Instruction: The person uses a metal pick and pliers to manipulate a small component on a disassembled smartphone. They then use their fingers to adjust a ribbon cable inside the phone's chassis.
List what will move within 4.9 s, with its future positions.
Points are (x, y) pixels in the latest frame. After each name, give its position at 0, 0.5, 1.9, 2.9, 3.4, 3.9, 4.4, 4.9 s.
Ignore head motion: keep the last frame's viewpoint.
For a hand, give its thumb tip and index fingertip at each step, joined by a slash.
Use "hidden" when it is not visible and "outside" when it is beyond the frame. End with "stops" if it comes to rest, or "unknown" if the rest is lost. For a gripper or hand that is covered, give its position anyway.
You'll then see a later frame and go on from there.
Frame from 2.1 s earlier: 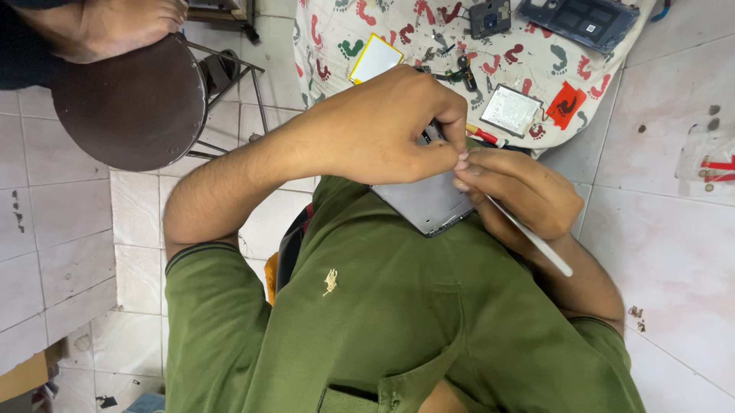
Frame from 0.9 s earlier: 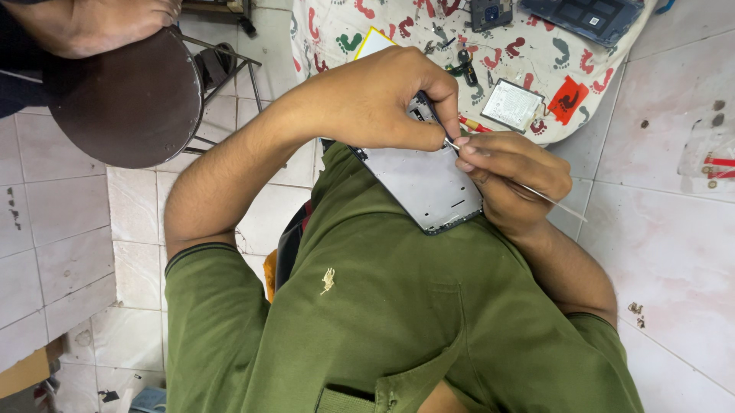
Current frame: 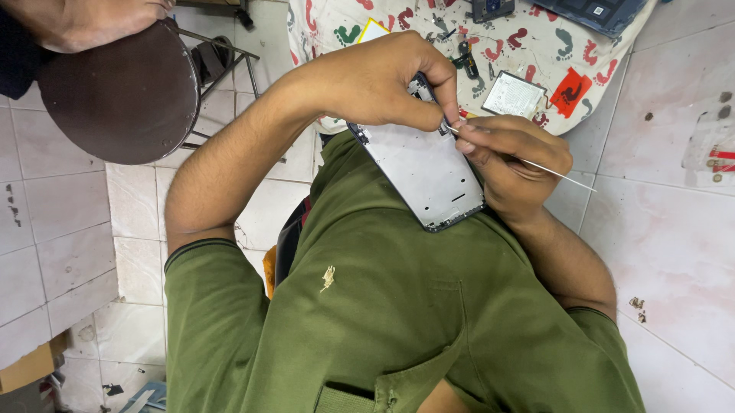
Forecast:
silver smartphone chassis frame: (416, 163) (418, 164) (378, 76) (397, 73) stops
thin flat metal pick: (521, 159) (541, 146) (596, 121) (573, 167) (571, 185) (565, 199) (551, 211) (588, 190)
tiny phone component: (444, 127) (448, 128) (504, 145) (480, 138) (481, 160) hidden hidden hidden
left hand: (434, 123)/(448, 118) (441, 121)/(448, 117) (355, 40)/(373, 34) (416, 93)/(416, 82) (475, 163)/(469, 147) (455, 163)/(463, 146) (455, 164)/(470, 154) (477, 161)/(466, 134)
right hand: (458, 142)/(469, 131) (462, 133)/(470, 118) (568, 137)/(554, 132) (517, 161)/(515, 143) (521, 179)/(517, 166) (506, 194)/(505, 174) (498, 198)/(501, 178) (543, 183)/(532, 163)

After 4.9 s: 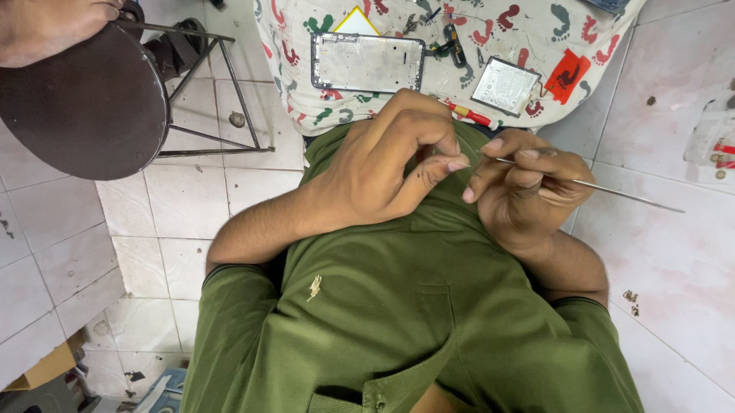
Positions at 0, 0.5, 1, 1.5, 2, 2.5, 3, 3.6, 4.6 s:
thin flat metal pick: (586, 184) (542, 212) (509, 242) (496, 253) (527, 231) (561, 189) (546, 199) (556, 165) (559, 176)
left hand: (460, 161)/(446, 133) (455, 163)/(454, 146) (453, 170)/(453, 156) (455, 185)/(456, 166) (456, 168)/(453, 151) (453, 159)/(452, 144) (461, 158)/(460, 137) (445, 154)/(440, 146) (441, 160)/(441, 144)
right hand: (537, 177)/(524, 154) (499, 198)/(503, 179) (452, 194)/(472, 195) (455, 204)/(468, 208) (464, 198)/(495, 189) (503, 184)/(504, 157) (490, 178)/(506, 158) (478, 165)/(493, 150) (469, 154)/(489, 147)

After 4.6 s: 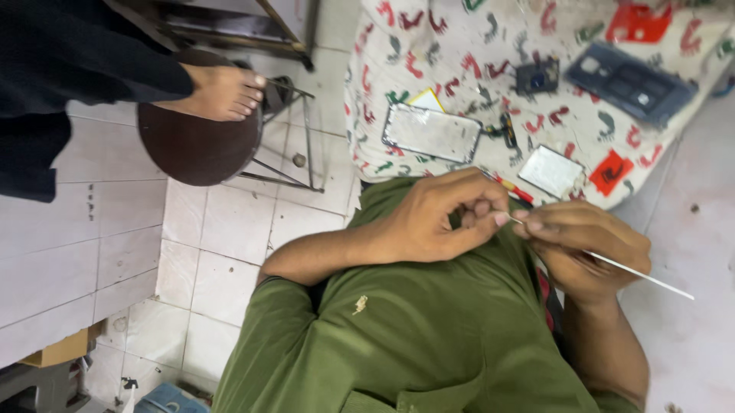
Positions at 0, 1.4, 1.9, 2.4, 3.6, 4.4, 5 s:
thin flat metal pick: (601, 257) (576, 209) (580, 209) (597, 226) (597, 272) (598, 278) (601, 272)
left hand: (498, 223)/(500, 210) (478, 193)/(490, 177) (482, 197)/(493, 190) (500, 207)/(506, 195) (495, 227)/(505, 221) (496, 230)/(509, 231) (498, 235)/(510, 234)
right hand: (521, 224)/(541, 221) (515, 197)/(529, 193) (518, 201)/(540, 198) (536, 213)/(556, 209) (524, 250)/(552, 247) (525, 255)/(554, 253) (529, 256)/(554, 250)

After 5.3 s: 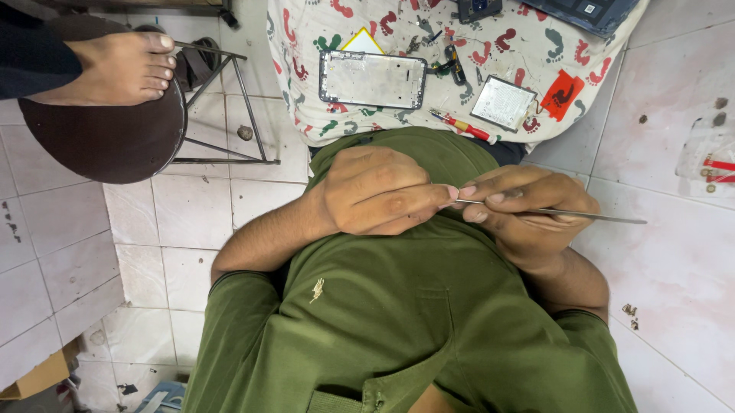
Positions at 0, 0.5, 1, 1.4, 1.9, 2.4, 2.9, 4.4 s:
thin flat metal pick: (549, 211) (545, 224) (543, 247) (542, 257) (548, 243) (459, 105) (438, 75) (438, 75)
tiny phone component: hidden hidden hidden hidden hidden (410, 108) (418, 96) (429, 125)
left hand: (439, 190)/(448, 192) (437, 192)/(444, 194) (437, 202)/(443, 207) (437, 209)/(443, 209) (440, 213)/(441, 204) (405, 121)/(402, 108) (408, 111)/(410, 93) (420, 134)/(423, 117)
right hand: (473, 205)/(501, 195) (460, 212)/(496, 209) (475, 232)/(492, 229) (470, 237)/(483, 232) (483, 226)/(508, 223) (477, 134)/(474, 112) (440, 130)/(443, 106) (431, 122)/(441, 119)

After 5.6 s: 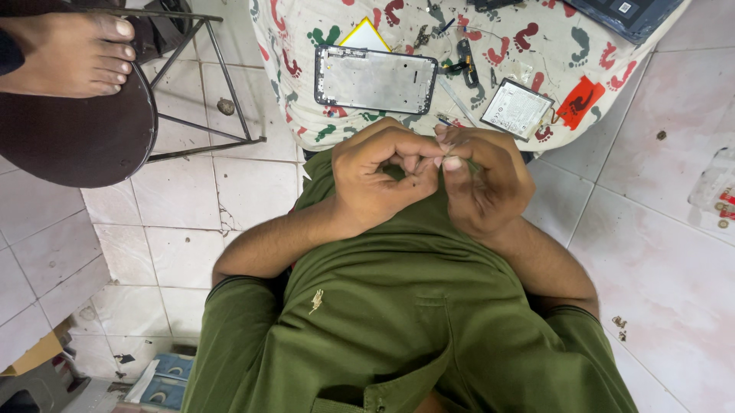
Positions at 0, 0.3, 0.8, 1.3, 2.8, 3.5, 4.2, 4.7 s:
tiny phone component: (443, 155) (444, 157) (437, 161) hidden hidden hidden (428, 103) (482, 48)
left hand: (435, 161)/(436, 144) (434, 164)/(434, 144) (431, 161)/(428, 149) (432, 150)/(429, 135) (397, 124)/(391, 105) (407, 109)/(403, 88) (415, 116)/(419, 100) (390, 81)/(387, 71)
right hand: (451, 154)/(456, 144) (454, 157)/(460, 149) (439, 158)/(450, 152) (435, 142)/(442, 145) (392, 122)/(399, 113) (410, 105)/(421, 96) (424, 97)/(416, 95) (479, 50)/(478, 35)

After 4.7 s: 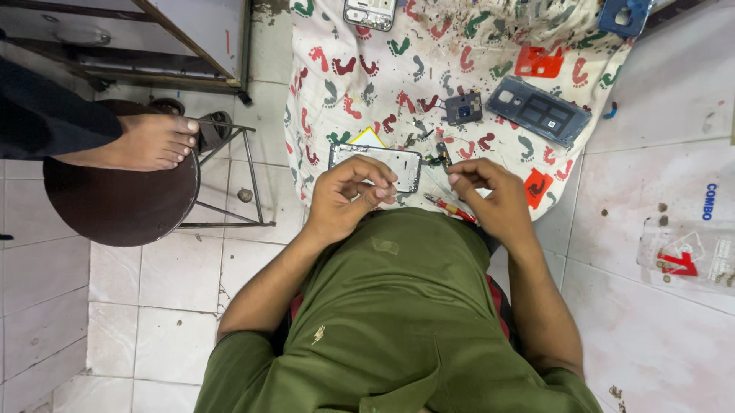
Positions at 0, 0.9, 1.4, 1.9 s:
tiny phone component: (447, 170) (441, 116) hidden hidden
left hand: (385, 189)/(383, 183) (377, 171)/(374, 165) (376, 167)/(376, 162) (370, 166)/(365, 160)
right hand: (445, 171)/(444, 162) (444, 120)/(443, 112) (440, 110)/(438, 101) (446, 152)/(444, 144)

